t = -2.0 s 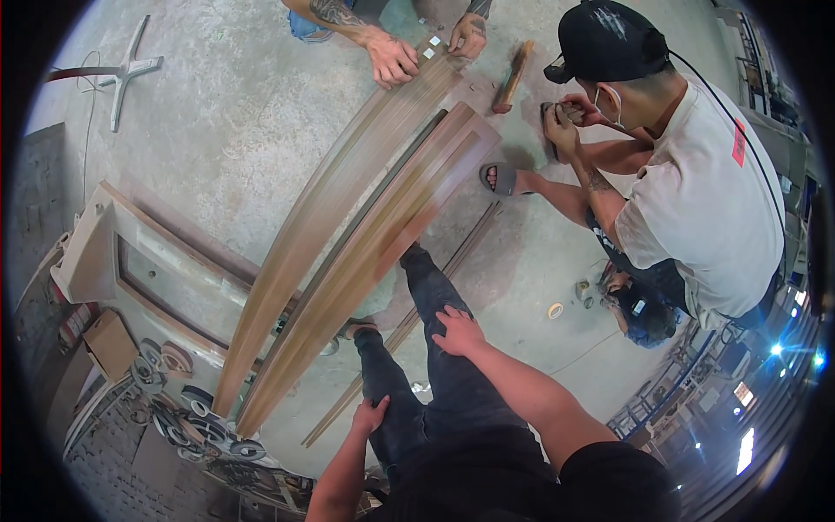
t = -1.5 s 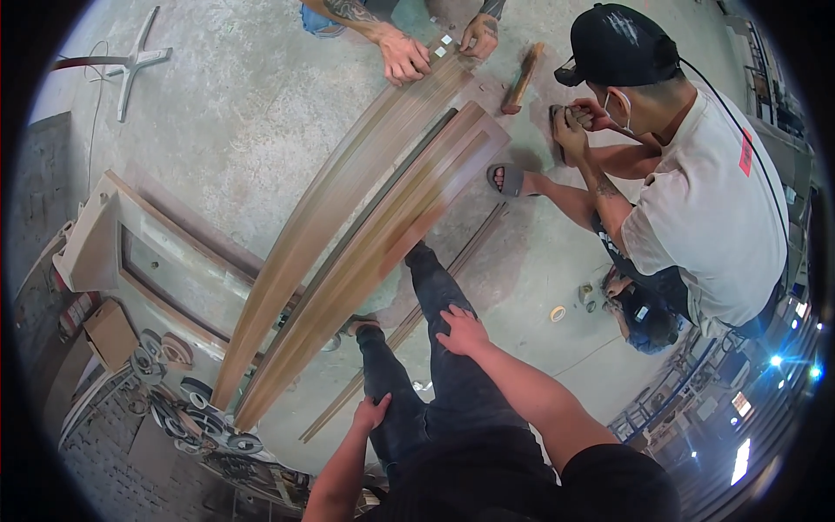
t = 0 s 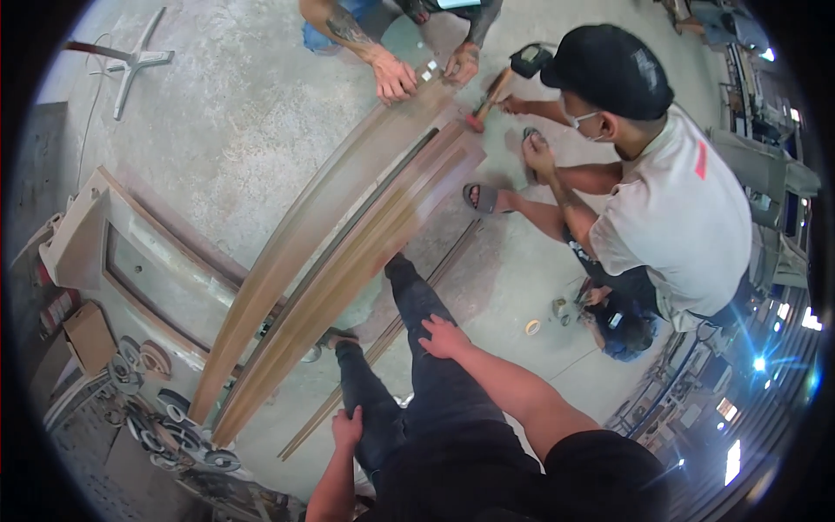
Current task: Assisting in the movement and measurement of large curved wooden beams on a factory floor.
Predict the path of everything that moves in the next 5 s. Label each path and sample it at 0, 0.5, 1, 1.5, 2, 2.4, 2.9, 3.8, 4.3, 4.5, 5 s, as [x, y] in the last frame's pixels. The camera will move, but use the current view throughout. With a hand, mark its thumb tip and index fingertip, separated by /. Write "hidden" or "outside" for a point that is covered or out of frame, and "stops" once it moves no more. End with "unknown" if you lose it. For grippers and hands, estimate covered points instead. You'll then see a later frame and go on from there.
left hand: [358, 408]/[348, 415] [307, 423]/[307, 426] [315, 448]/[317, 443] [318, 471]/[330, 464] [344, 492]/[351, 488] outside/[341, 516] outside [261, 493]/[263, 490] [265, 483]/[267, 480] [243, 473]/[245, 469] [265, 484]/[264, 479]
right hand: [421, 341]/[425, 320] [396, 369]/[402, 352] [375, 406]/[376, 381] [347, 374]/[345, 349] [353, 459]/[360, 448] [349, 500]/[352, 498] [305, 476]/[309, 469] [296, 477]/[299, 473] [282, 492]/[285, 485] [303, 492]/[308, 486] [341, 468]/[346, 460]

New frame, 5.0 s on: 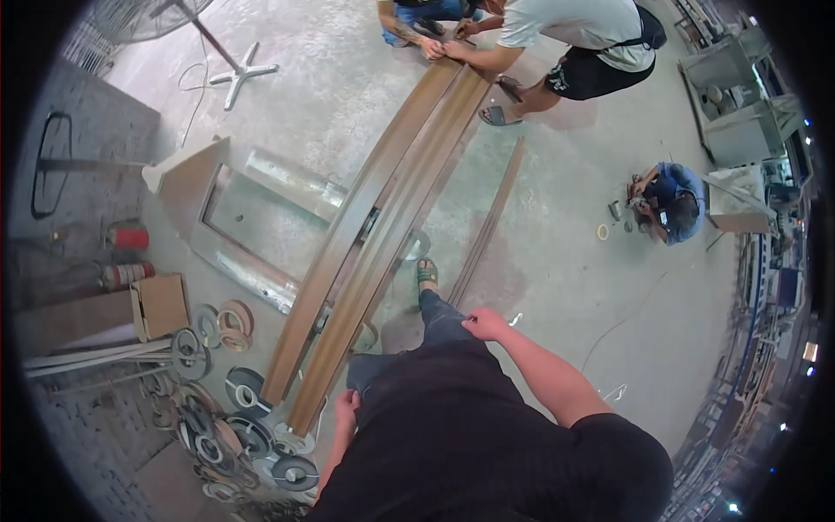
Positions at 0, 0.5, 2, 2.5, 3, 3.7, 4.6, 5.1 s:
left hand: [358, 394]/[357, 394] [372, 355]/[371, 362] [326, 348]/[328, 355] [354, 359]/[355, 364] [361, 378]/[365, 379] [399, 289]/[399, 295] [607, 257]/[611, 262] [545, 229]/[540, 238]
right hand: [462, 324]/[466, 322] [477, 310]/[482, 314] [492, 323]/[496, 330] [493, 297]/[496, 301] [494, 290]/[500, 287] [541, 193]/[544, 195] [534, 99]/[533, 96] [506, 66]/[503, 66]

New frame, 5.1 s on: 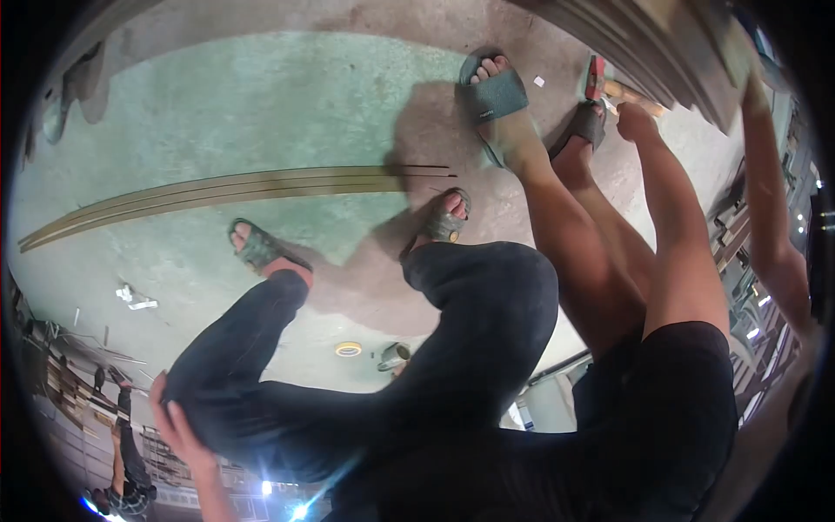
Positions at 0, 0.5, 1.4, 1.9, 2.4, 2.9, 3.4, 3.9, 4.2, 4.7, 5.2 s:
short white edge-banding strip: [75, 320] [75, 320] [75, 320] [75, 320] [75, 320] [75, 320] [79, 318] [58, 334] hidden hidden hidden
left hand: [171, 403]/[165, 378] [189, 424]/[176, 400] [174, 374]/[164, 359] [174, 345]/[164, 337] [204, 388]/[214, 380] [122, 372]/[129, 373] [92, 296]/[102, 300] [76, 325]/[79, 331] unknown
right hand: [625, 119]/[622, 111] [606, 112]/[606, 98] [608, 113]/[603, 107] [584, 113]/[581, 111] [356, 215]/[365, 208] unknown

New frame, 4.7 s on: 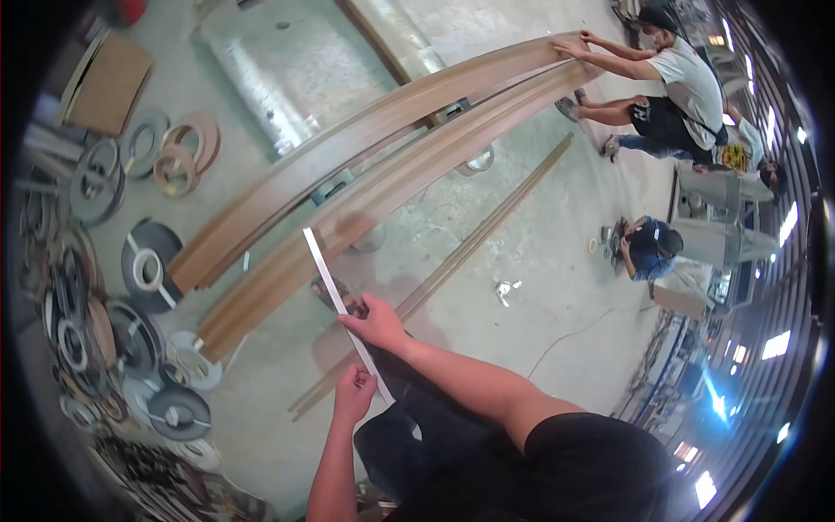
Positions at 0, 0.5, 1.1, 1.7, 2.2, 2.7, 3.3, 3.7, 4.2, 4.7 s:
short white edge-banding strip: [346, 316] [348, 284] [298, 324] [249, 316] [261, 311] [288, 296] [375, 348] [380, 345] hidden hidden
long thin brown trim strip: hidden hidden hidden hidden hidden hidden hidden hidden [300, 280] [374, 289]
small metal blade: [359, 308] [341, 277] [318, 316] [269, 303] [264, 305] [290, 291] [379, 341] [382, 349] [380, 360] [380, 360]
left hand: [372, 377]/[368, 373] [282, 375]/[276, 370] [209, 352]/[194, 354] [212, 329]/[212, 331] [225, 352]/[222, 355] [220, 351]/[213, 350] [229, 335]/[223, 335] [227, 331]/[219, 335] [250, 345]/[245, 349] [271, 420]/[269, 420]
right hand: [343, 317]/[360, 309] [339, 287]/[349, 286] [315, 318]/[321, 315] [280, 308]/[273, 281] [269, 311]/[273, 284] [291, 294]/[300, 274] [372, 339]/[377, 349] [377, 346]/[380, 356] [356, 339]/[365, 337] [389, 256]/[399, 255]

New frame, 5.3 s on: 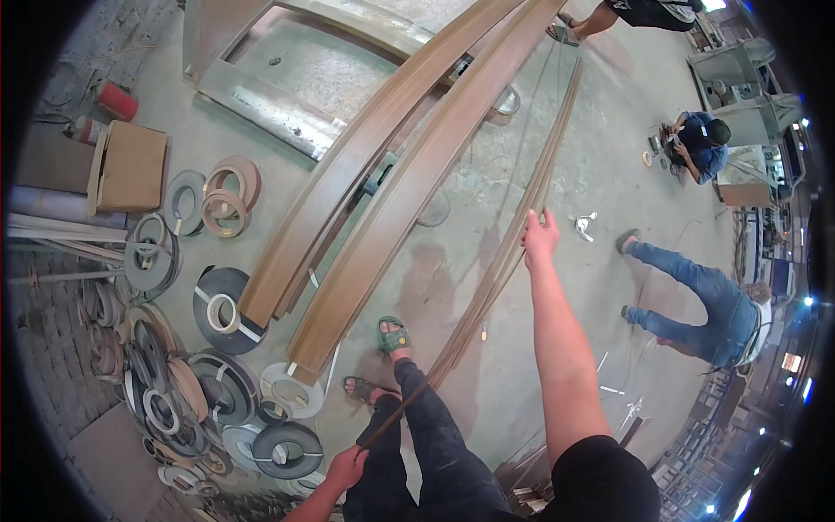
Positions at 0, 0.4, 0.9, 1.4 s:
long thin brown trim strip: [517, 258] [514, 274] [551, 263] [521, 300]
left hand: [365, 452]/[362, 453] [404, 464]/[404, 470] [449, 447]/[453, 464] [501, 432]/[501, 441]
right hand: [528, 212]/[542, 208] [521, 239]/[521, 242] [558, 226]/[556, 234] [514, 315]/[521, 304]

